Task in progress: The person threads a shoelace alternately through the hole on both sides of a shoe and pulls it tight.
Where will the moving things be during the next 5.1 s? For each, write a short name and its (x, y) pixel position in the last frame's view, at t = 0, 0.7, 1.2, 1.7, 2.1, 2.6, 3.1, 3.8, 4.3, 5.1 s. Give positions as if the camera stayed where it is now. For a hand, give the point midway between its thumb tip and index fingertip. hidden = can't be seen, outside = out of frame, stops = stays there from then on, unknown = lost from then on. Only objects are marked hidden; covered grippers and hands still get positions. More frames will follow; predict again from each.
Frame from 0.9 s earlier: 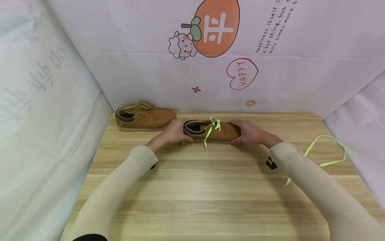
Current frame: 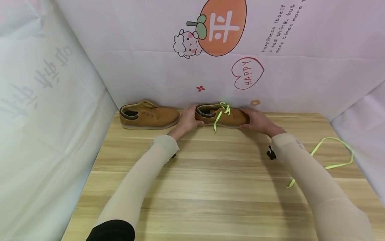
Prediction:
brown leather shoe: (150, 117) (150, 117) (150, 117) (150, 117) (149, 116) (148, 116) (148, 117) (156, 128) (176, 139) (198, 154)
left hand: (205, 114) (190, 110) (158, 106) (131, 109) (126, 116) (137, 118) (133, 119) (138, 130) (156, 140) (179, 157)
right hand: (243, 118) (237, 113) (211, 110) (181, 112) (174, 116) (174, 115) (172, 117) (182, 128) (203, 138) (227, 153)

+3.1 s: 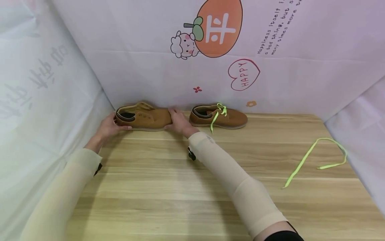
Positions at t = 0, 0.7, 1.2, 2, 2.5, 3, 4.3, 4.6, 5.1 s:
brown leather shoe: (145, 118) (152, 129) (173, 139) (195, 155) stops
left hand: (130, 120) (135, 131) (153, 141) (176, 157) (175, 159) (176, 155) (196, 153) (202, 155) (204, 156)
right hand: (169, 117) (179, 129) (200, 139) (224, 154) (223, 155) (228, 156) (286, 187) (288, 186) (284, 183)

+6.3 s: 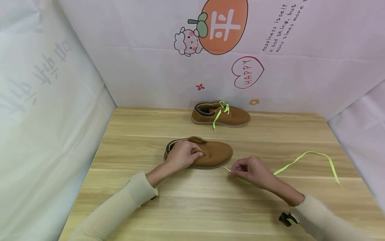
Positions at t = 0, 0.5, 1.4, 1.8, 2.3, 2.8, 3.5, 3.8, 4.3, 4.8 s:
neon green shoelace: (291, 163) (279, 166) (275, 166) (274, 166) (274, 166) (274, 166) (273, 166) (269, 165) (232, 169) (210, 167)
left hand: (206, 154) (206, 155) (205, 155) (205, 156) (205, 159) (204, 159) stops
right hand: (236, 174) (219, 167) (210, 163) (211, 161) (211, 158) (207, 159) (208, 156) (213, 150) (235, 128) (254, 115)

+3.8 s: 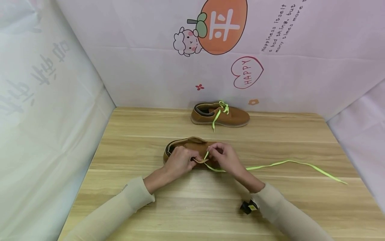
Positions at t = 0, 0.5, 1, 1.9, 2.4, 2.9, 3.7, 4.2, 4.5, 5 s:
neon green shoelace: (268, 165) (231, 169) (210, 167) (218, 148) (218, 147) (218, 147) (217, 149) (217, 149) (215, 149) (211, 150)
left hand: (201, 161) (202, 162) (202, 161) (203, 161) (205, 159) (204, 146) (205, 140) (206, 140) (205, 137) (204, 136)
right hand: (212, 150) (234, 129) (253, 115) (293, 88) (285, 96) (274, 105) (248, 126) (231, 138) (226, 143) (217, 147)

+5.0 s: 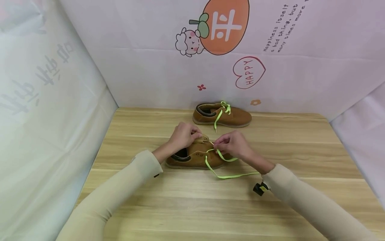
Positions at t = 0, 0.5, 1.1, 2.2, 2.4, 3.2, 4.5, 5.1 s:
left hand: (206, 136) (206, 135) (206, 135) (205, 141) (204, 141) (202, 142) (206, 144) (206, 144)
right hand: (218, 147) (214, 144) (212, 142) (210, 141) (209, 141) (209, 141) (243, 115) (271, 106)

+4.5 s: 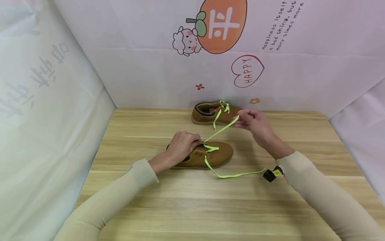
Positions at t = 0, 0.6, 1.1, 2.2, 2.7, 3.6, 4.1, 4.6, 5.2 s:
neon green shoelace: (212, 149) (208, 149) (205, 146) stops
left hand: (205, 144) (205, 144) (205, 144) (204, 142) (199, 141) (202, 154) stops
right hand: (242, 114) (270, 104) (282, 105) (274, 106) (251, 119) (228, 147) (215, 158) (210, 159) (207, 158)

